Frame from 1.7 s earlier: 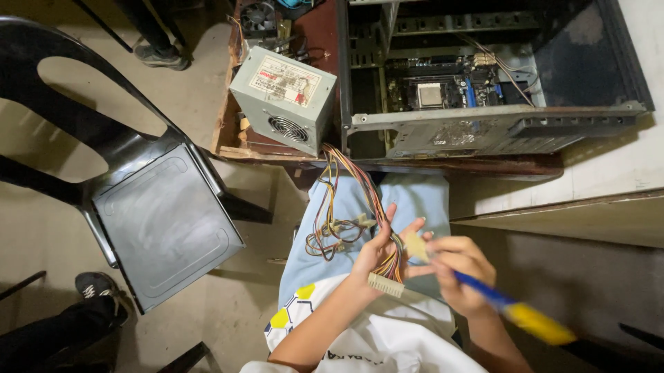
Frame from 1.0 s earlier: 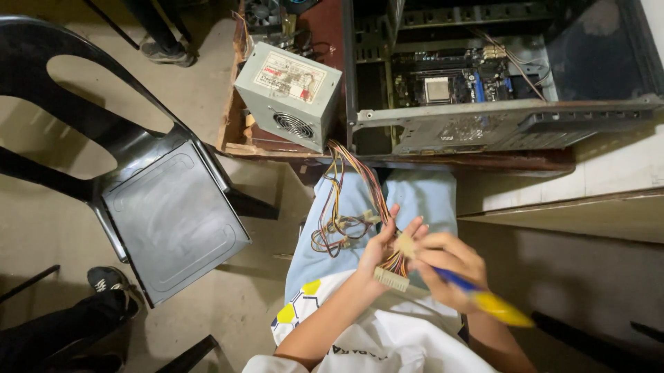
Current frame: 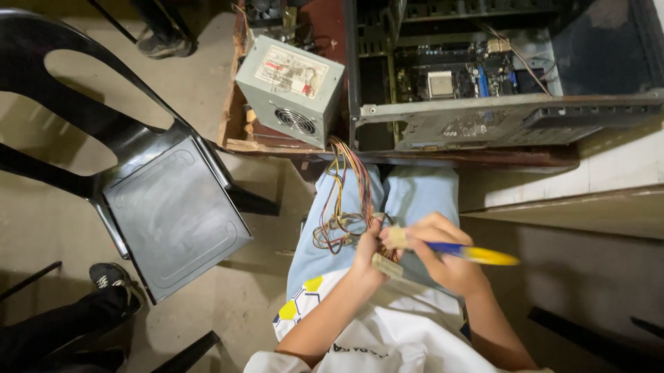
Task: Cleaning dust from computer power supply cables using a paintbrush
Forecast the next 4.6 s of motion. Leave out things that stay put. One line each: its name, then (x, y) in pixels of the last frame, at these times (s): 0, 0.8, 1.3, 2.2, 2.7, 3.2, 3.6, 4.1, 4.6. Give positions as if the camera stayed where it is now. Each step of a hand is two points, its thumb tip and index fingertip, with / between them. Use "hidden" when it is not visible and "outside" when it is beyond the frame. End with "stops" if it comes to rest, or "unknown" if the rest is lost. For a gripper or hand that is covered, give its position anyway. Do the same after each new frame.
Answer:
blue and yellow paintbrush: (448, 249) (429, 255) (454, 244) (433, 189) (422, 190) (437, 180) (415, 178) (442, 169) (454, 187)
left hand: (374, 216)/(378, 235) (382, 214)/(386, 218) (390, 212)/(399, 223) (362, 256)/(361, 252) (361, 256)/(375, 250) (362, 256)/(377, 250) (380, 257)/(387, 252) (381, 254)/(393, 244) (393, 249)/(399, 243)
right hand: (411, 243)/(408, 245) (395, 256)/(398, 262) (414, 229)/(414, 235) (412, 188)/(408, 208) (390, 185)/(386, 195) (403, 167)/(394, 175) (385, 169)/(382, 183) (416, 173)/(413, 190) (420, 172)/(412, 187)

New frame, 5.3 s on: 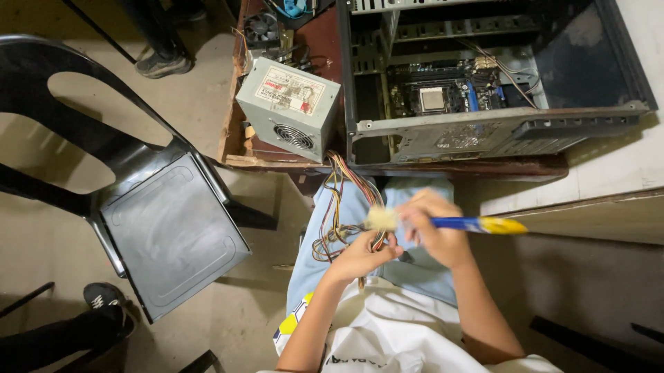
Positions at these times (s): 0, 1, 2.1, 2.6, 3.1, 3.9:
blue and yellow paintbrush: (446, 223) (444, 198) (455, 223) (434, 224) (448, 237) (400, 192)
left hand: (399, 251)/(396, 249) (402, 249)/(396, 248) (405, 256)/(399, 248) (399, 270)/(400, 225) (399, 274)/(401, 216) (375, 219)/(384, 213)
right hand: (409, 207)/(401, 220) (411, 194)/(412, 224) (427, 195)/(413, 220) (400, 210)/(403, 236) (412, 221)/(406, 250) (369, 182)/(376, 204)

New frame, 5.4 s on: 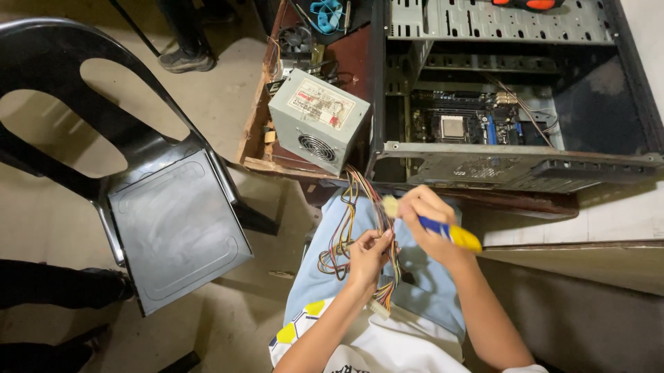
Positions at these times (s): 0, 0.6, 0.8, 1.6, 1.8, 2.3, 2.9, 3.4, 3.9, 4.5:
blue and yellow paintbrush: (432, 225) (417, 226) (414, 228) (406, 231) (425, 235) (407, 236) (430, 237) (418, 232) (409, 204) (373, 201)
multicolored power supply cable bundle: (382, 228) (381, 230) (381, 229) (381, 230) (382, 229) (380, 228) (381, 227) (382, 230) (379, 228) (370, 235)
right hand: (402, 205)/(401, 219) (395, 213)/(393, 215) (388, 215)/(387, 218) (388, 219)/(384, 221) (395, 219)/(395, 225) (388, 226)/(384, 222) (406, 223)/(402, 233) (391, 220)/(388, 218) (384, 195)/(381, 206) (351, 196)/(354, 183)

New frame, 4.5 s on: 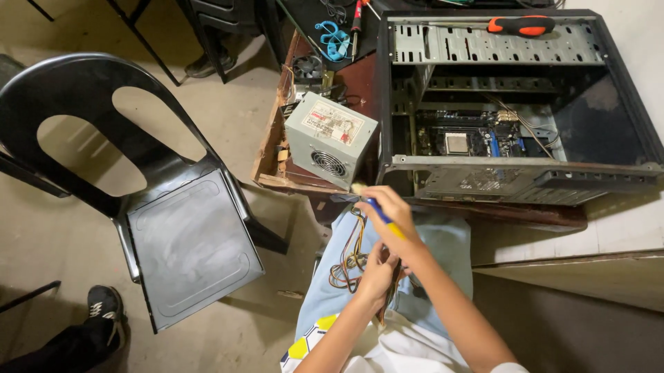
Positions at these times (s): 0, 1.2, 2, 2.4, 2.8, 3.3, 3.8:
blue and yellow paintbrush: (380, 211) (371, 208) (406, 214) (428, 229) (422, 237) (478, 239) (439, 243)
left hand: (397, 251)/(399, 240) (397, 254)/(401, 242) (401, 249)/(400, 245) (404, 257)/(401, 247) (404, 261)/(401, 247) (391, 247)/(395, 248) (386, 247)/(388, 260)
right hand: (359, 207)/(361, 195) (356, 196)/(364, 210) (389, 200)/(394, 218) (407, 219)/(406, 239) (398, 226)/(402, 242) (451, 212)/(438, 230) (411, 231)/(406, 230)

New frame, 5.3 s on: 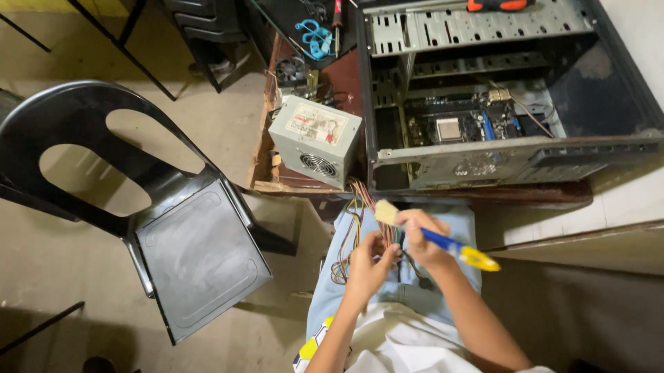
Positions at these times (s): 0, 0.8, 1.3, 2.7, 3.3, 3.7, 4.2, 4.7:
blue and yellow paintbrush: (436, 237) (462, 223) (427, 214) (451, 236) (430, 233) (426, 212) (442, 226) (450, 226)
left hand: (397, 247)/(388, 241) (394, 244)/(390, 242) (395, 247)/(386, 242) (399, 247)/(389, 241) (400, 253)/(392, 239) (398, 254)/(391, 239) (398, 251)/(391, 237) (381, 241)/(377, 242)
right hand: (412, 217)/(396, 221) (433, 209)/(418, 216) (402, 208)/(395, 222) (425, 214)/(410, 227) (407, 221)/(399, 231) (407, 214)/(402, 231) (414, 211)/(404, 218) (419, 212)/(414, 200)

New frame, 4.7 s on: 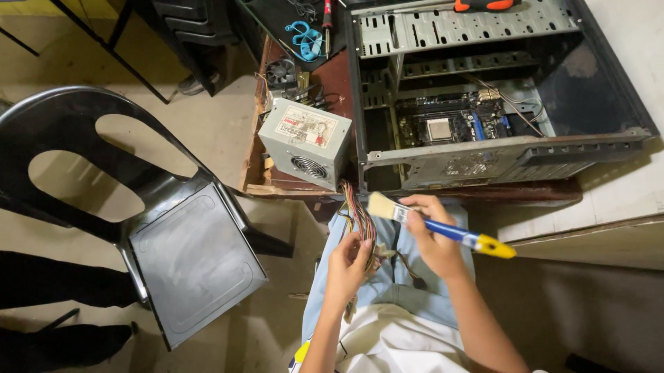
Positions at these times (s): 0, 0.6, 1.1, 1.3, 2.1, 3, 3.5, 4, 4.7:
blue and yellow paintbrush: (440, 227) (393, 226) (395, 219) (427, 213) (438, 217) (449, 227) (443, 237) (439, 230) (408, 214)
left hand: (372, 243)/(369, 245) (382, 247)/(362, 253) (380, 249)/(369, 250) (377, 253)/(370, 236) (385, 262)/(393, 241) (382, 261)/(390, 264) (388, 258)/(383, 268) (388, 263)/(380, 271) (387, 269)/(381, 265)
right hand: (408, 214)/(403, 201) (373, 213)/(370, 207) (371, 210)/(373, 215) (399, 207)/(391, 214) (411, 211)/(404, 235) (423, 210)/(409, 213) (417, 217)/(407, 217) (409, 209)/(405, 208) (380, 201)/(383, 202)

